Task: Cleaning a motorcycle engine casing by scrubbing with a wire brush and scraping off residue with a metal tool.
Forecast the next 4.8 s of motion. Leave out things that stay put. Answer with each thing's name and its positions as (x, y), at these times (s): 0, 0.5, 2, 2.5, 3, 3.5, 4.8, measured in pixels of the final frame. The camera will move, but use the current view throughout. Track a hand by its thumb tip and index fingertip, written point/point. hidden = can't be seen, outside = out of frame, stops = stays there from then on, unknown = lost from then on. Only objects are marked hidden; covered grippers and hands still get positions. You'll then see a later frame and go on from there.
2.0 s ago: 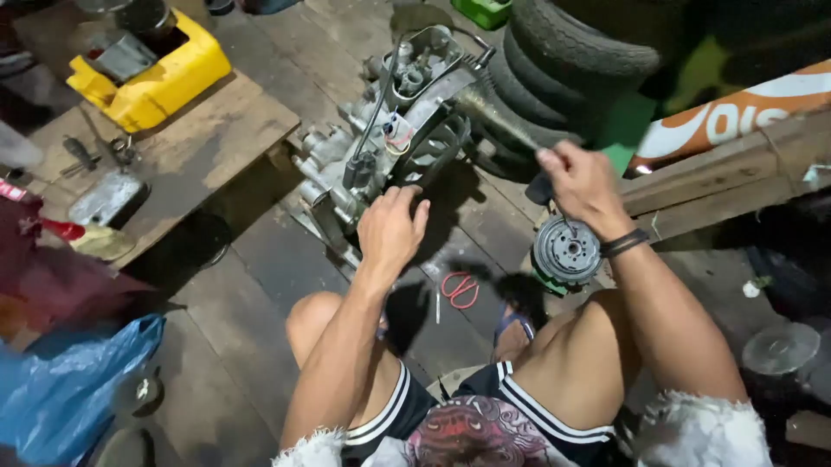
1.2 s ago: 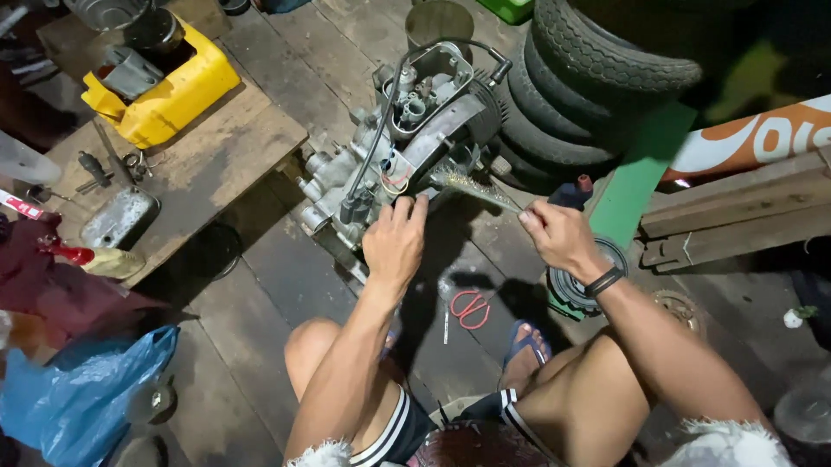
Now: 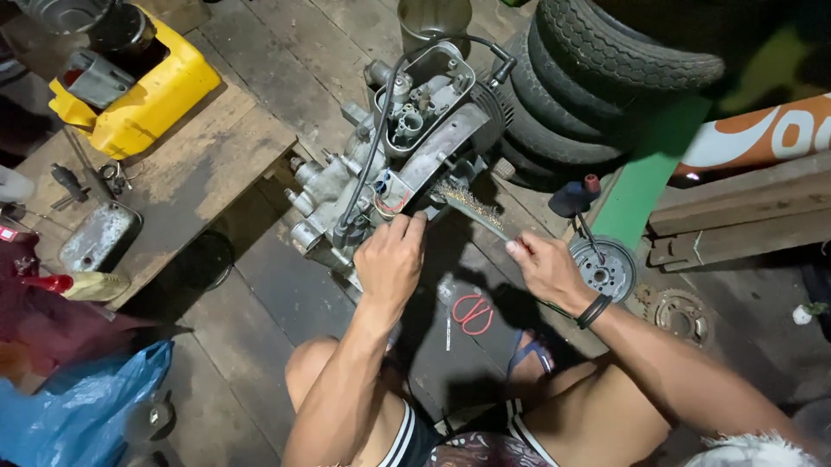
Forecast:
wire brush with red handle: (491, 223) (515, 216) (508, 214) (522, 224) (504, 222) (498, 212) (527, 214)
left hand: (418, 222)/(422, 216) (417, 221)/(420, 221) (419, 221)/(418, 224) (420, 223)/(420, 224) (420, 226)/(419, 229) (421, 225)/(421, 225) (418, 226)/(412, 232)
right hand: (508, 247)/(528, 258) (542, 242)/(560, 253) (531, 233)/(549, 240) (555, 236)/(568, 239) (540, 240)/(546, 237) (529, 231)/(551, 240) (547, 237)/(556, 239)

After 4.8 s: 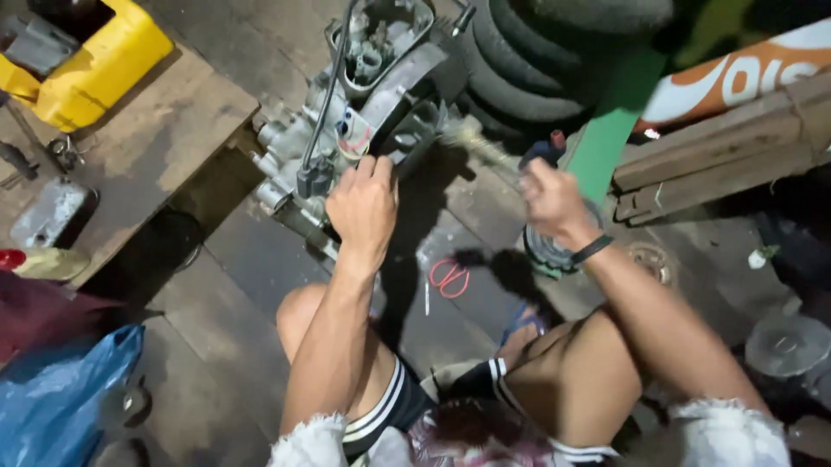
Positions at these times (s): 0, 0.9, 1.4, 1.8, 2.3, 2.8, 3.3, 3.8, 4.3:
wire brush with red handle: (500, 160) (522, 162) (502, 160) (486, 147) (509, 155) (516, 160) (485, 158) (485, 155) (494, 155)
left hand: (390, 166)/(385, 172) (399, 188)/(381, 185) (455, 234)/(446, 220) (441, 232)/(433, 215) (417, 218)/(404, 209) (436, 229)/(426, 214) (448, 242)/(443, 238) (450, 235)/(450, 218) (449, 236)/(447, 221)
right hand: (520, 181)/(529, 184) (544, 186)/(560, 197) (523, 176)/(539, 186) (507, 162)/(527, 169) (530, 175)/(550, 190) (534, 188)/(550, 200) (511, 197)/(518, 190) (511, 191)/(524, 200) (520, 178)/(520, 175)

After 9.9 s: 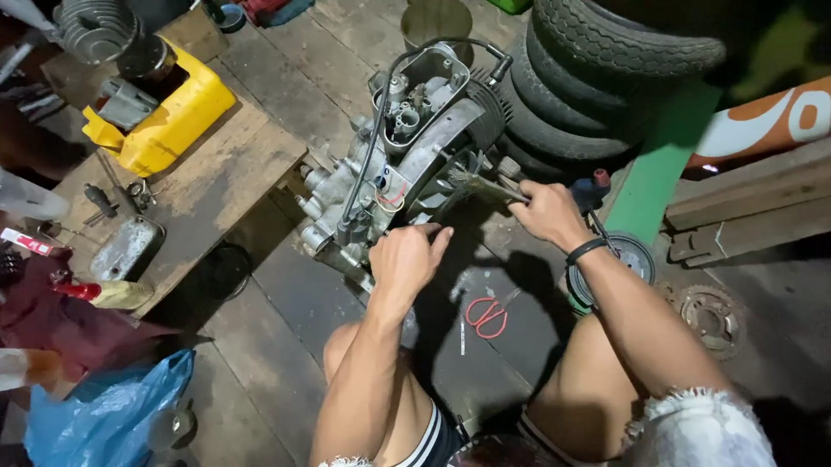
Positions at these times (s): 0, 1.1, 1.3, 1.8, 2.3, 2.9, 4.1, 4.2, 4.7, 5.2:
wire brush with red handle: (504, 192) (512, 198) (528, 198) (528, 207) (533, 211) (526, 214) (544, 226) (545, 229) (550, 208) (551, 194)
right hand: (517, 210)/(531, 210) (529, 221)/(537, 220) (544, 224)/(553, 223) (543, 235)/(562, 240) (551, 234)/(561, 237) (541, 238)/(558, 259) (572, 244)/(581, 247) (570, 241)/(586, 224) (565, 229)/(571, 199) (570, 217)/(580, 175)

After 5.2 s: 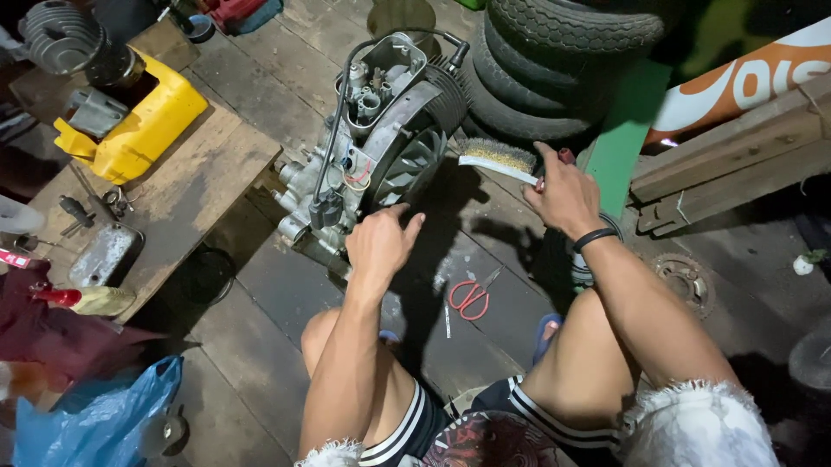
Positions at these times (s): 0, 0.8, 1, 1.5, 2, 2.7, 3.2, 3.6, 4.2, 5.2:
wire brush with red handle: (517, 170) (471, 195) (455, 209) (460, 203) (454, 205) (450, 211) (454, 210) (447, 211) (448, 222) (471, 243)
left hand: (415, 218)/(404, 211) (483, 219)/(468, 202) (477, 223)/(463, 198) (470, 219)/(458, 203) (466, 216)/(454, 204) (466, 212)/(458, 211) (469, 214)/(462, 215) (461, 207)/(453, 214) (461, 207)/(448, 215) (473, 256)/(463, 246)
right hand: (536, 191)/(542, 149) (494, 213)/(508, 171) (476, 221)/(491, 180) (471, 220)/(490, 185) (469, 222)/(489, 186) (472, 217)/(499, 180) (480, 203)/(485, 197) (472, 216)/(483, 195) (473, 211)/(479, 204) (526, 175)/(530, 173)

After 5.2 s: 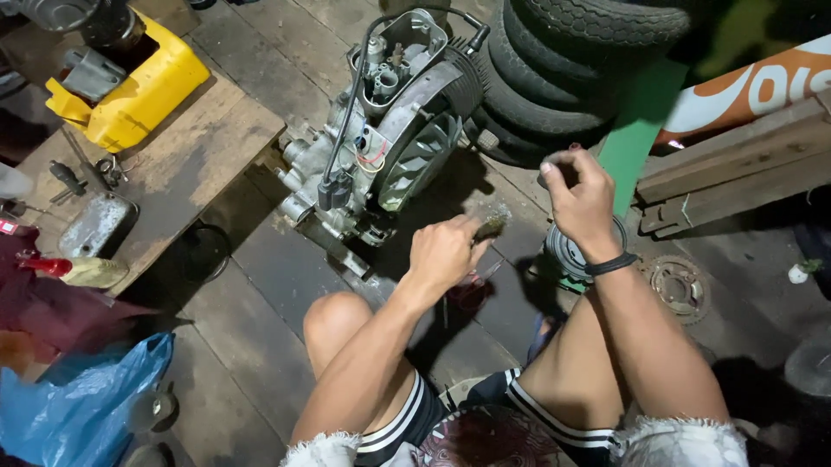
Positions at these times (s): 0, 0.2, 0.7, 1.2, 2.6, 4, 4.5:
wire brush with red handle: (483, 233) (477, 227) (481, 218) (489, 225) (479, 280) (482, 286) (480, 275)
thin metal scraping tool: (445, 311) (445, 311) (445, 311) (445, 311) (445, 311) (439, 296) (442, 294)
left hand: (484, 247)/(474, 236) (483, 240)/(469, 229) (490, 221)/(477, 227) (499, 234)/(484, 236) (425, 316)/(429, 322) (428, 307)/(431, 311) (427, 298)/(429, 305)
right hand: (545, 167)/(550, 164) (529, 191)/(529, 174) (495, 251)/(508, 240) (508, 251)/(517, 235) (465, 302)/(487, 302) (451, 310)/(452, 308) (448, 298)/(447, 295)

